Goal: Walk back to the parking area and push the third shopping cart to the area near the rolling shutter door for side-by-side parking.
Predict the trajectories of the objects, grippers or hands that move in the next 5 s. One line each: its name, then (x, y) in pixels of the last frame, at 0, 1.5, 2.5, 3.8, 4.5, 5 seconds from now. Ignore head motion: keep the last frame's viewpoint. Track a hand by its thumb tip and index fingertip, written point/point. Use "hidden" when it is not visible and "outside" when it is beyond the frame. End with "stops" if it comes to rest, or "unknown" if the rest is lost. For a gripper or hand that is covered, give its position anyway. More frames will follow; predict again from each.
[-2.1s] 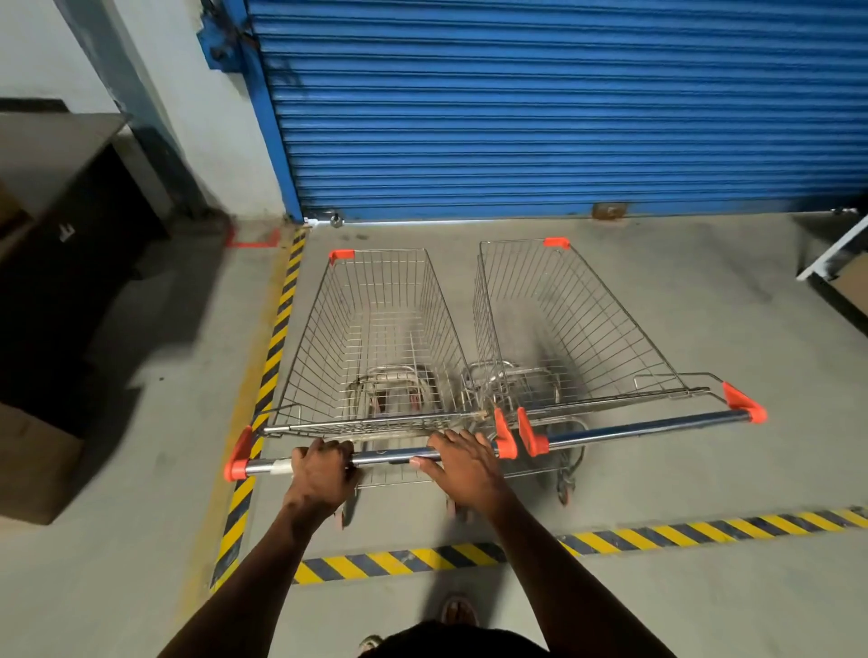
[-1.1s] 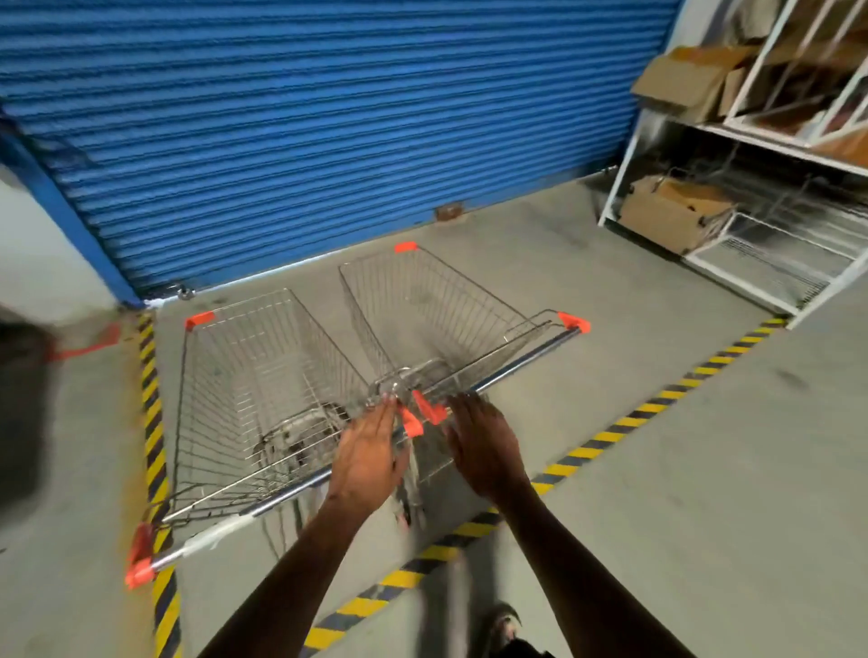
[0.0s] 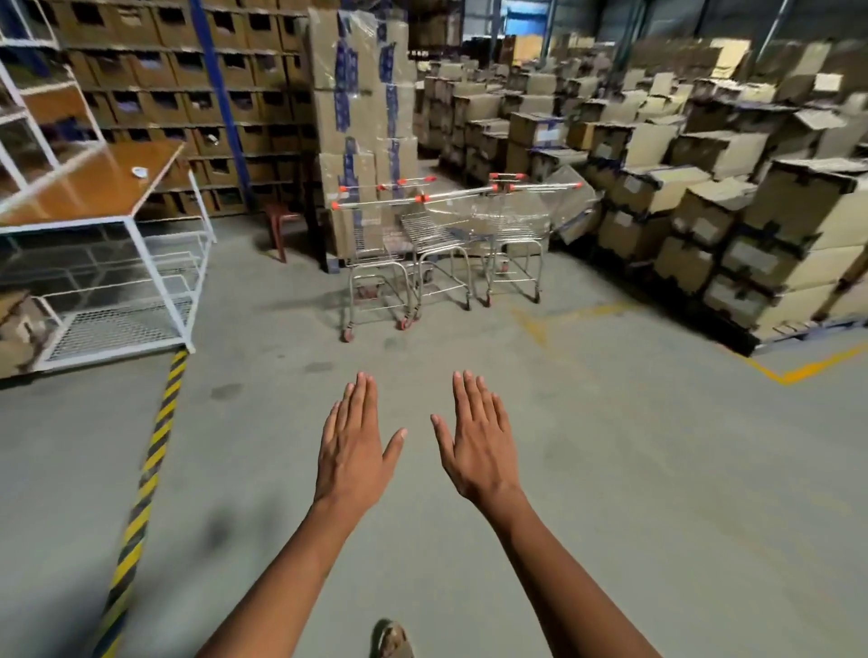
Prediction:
wire shopping cart with orange corners: (522, 224) (522, 224) (522, 224) (510, 225) (525, 236) (542, 249)
left hand: (400, 428)/(364, 380) (566, 201)/(556, 184) (561, 168)/(551, 156) (553, 191)/(545, 193) (597, 201)/(591, 202) unknown
right hand: (440, 414)/(463, 375) (582, 195)/(593, 186) (572, 162)/(577, 155) (567, 189)/(568, 191) (603, 198)/(608, 197) unknown

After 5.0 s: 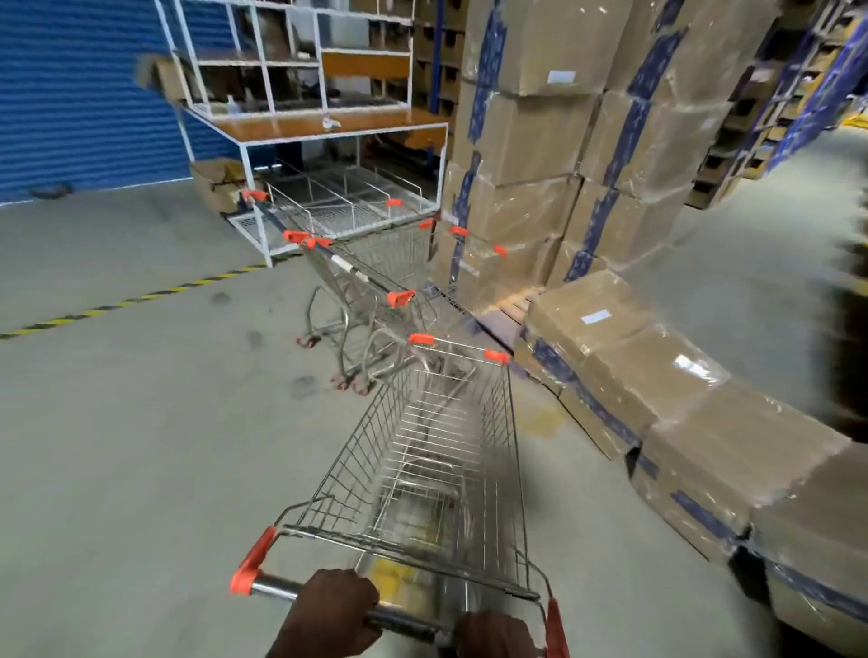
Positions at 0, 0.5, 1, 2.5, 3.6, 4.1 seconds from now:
wire shopping cart with orange corners: (434, 480) (358, 537) (254, 587) outside outside outside

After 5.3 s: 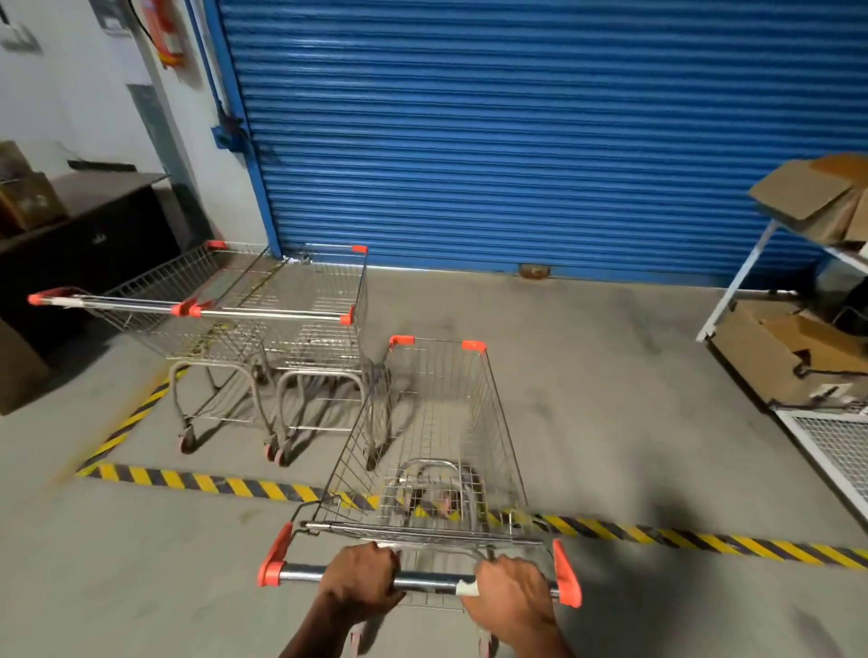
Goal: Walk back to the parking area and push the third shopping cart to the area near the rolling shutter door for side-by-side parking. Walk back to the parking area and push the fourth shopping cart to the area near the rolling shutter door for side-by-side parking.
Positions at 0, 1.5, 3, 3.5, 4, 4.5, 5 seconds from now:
wire shopping cart with orange corners: (427, 459) (441, 308) (439, 305) (440, 297) (441, 315) (441, 315) hidden
left hand: (409, 587)/(390, 573) (435, 325)/(423, 326) (432, 321)/(425, 324) (449, 300)/(439, 294) (493, 251)/(480, 220) (670, 355)/(674, 305) unknown
right hand: (465, 584)/(483, 583) (467, 326)/(475, 329) (465, 322)/(474, 326) (459, 309)/(467, 309) (507, 252)/(524, 227) (721, 379)/(781, 357) unknown

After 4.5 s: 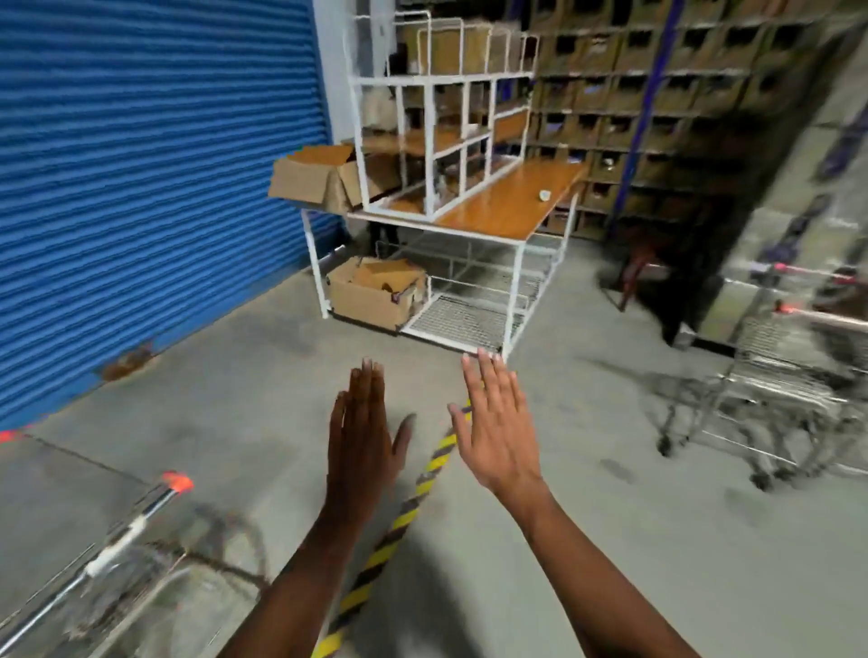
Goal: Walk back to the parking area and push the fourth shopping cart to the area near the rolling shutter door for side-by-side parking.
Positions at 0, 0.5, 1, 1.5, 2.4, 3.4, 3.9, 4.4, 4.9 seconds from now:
wire shopping cart with white-taped handle: (830, 373) (830, 373) (830, 373) (830, 373) (830, 373) outside outside outside outside
left hand: (408, 416)/(373, 371) outside outside outside outside outside outside outside outside
right hand: (456, 405)/(473, 358) outside outside outside outside outside outside outside outside

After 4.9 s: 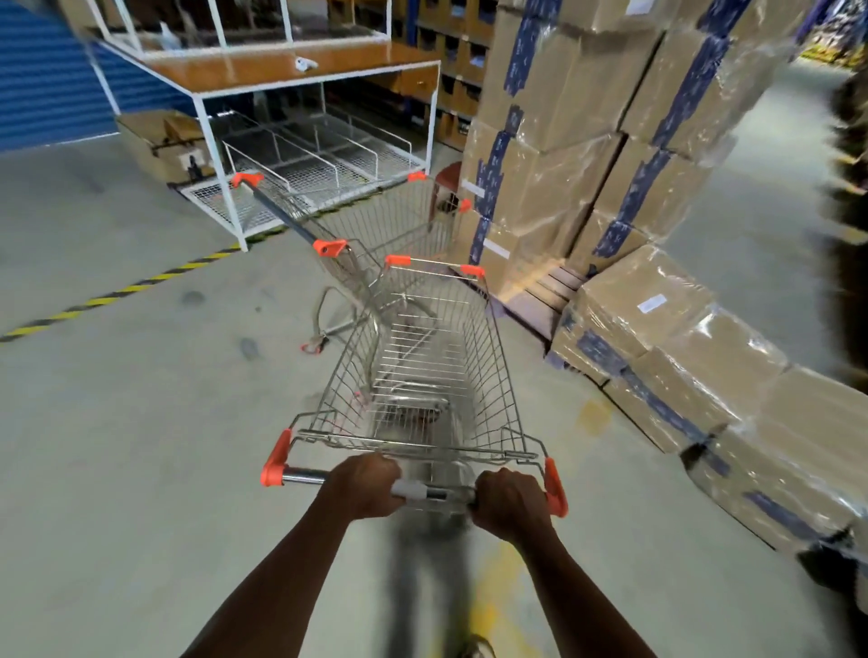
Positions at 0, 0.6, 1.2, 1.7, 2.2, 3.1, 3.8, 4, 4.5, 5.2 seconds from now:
wire shopping cart with white-taped handle: (423, 377) (351, 500) outside outside outside outside outside outside outside outside
left hand: (399, 494)/(389, 483) outside outside outside outside outside outside outside outside outside
right hand: (471, 491)/(488, 491) outside/(506, 656) outside outside outside outside outside outside outside outside

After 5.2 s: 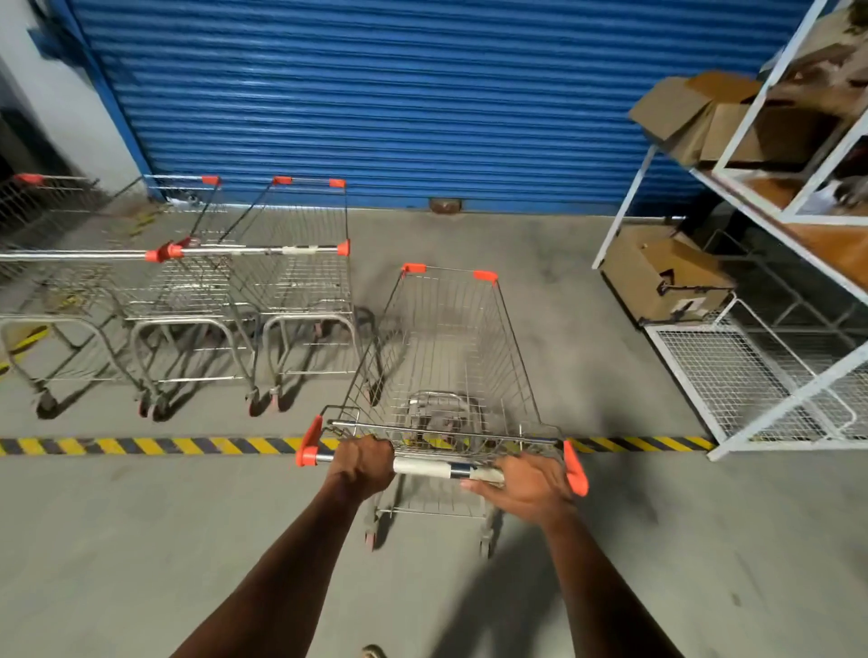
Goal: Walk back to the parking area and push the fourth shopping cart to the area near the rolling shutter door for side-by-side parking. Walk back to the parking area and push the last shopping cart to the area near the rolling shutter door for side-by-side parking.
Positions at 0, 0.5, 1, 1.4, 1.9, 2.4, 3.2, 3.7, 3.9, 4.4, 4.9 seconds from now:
wire shopping cart with white-taped handle: (445, 372) (452, 297) (462, 246) (449, 227) (450, 210) (449, 206) (446, 208) (449, 203) (452, 210) stops
left hand: (377, 433)/(370, 451) (415, 374)/(403, 360) (427, 314)/(427, 308) (412, 281)/(412, 287) (414, 254)/(410, 261) (413, 251)/(414, 257) (411, 261)/(406, 268) (447, 245)/(428, 242) (458, 204)/(442, 188) (492, 89)/(471, 43) outside
right hand: (458, 483)/(484, 462) (477, 377)/(509, 379) (488, 299)/(504, 297) (467, 272)/(488, 277) (463, 253)/(486, 262) (466, 253)/(489, 259) (461, 252)/(482, 261) (469, 237)/(481, 246) (480, 212)/(483, 212) (517, 92)/(538, 51) outside

